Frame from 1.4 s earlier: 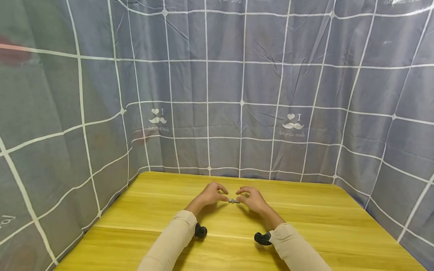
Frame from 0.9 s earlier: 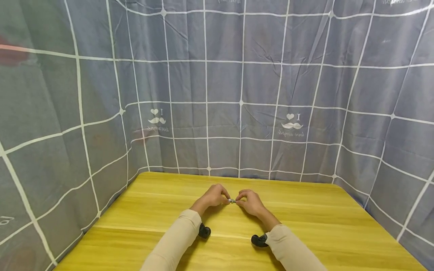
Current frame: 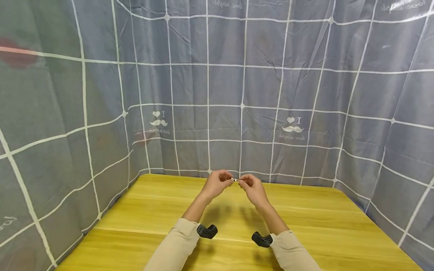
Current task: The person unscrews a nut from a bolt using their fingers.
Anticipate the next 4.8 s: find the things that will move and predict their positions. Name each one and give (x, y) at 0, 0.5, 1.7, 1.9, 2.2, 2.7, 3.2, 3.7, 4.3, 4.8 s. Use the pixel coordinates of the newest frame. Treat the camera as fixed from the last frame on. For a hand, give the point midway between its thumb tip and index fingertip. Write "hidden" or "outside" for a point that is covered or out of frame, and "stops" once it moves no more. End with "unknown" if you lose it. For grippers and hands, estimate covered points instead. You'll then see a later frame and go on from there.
right hand: (237, 181) (236, 175) (235, 172) stops

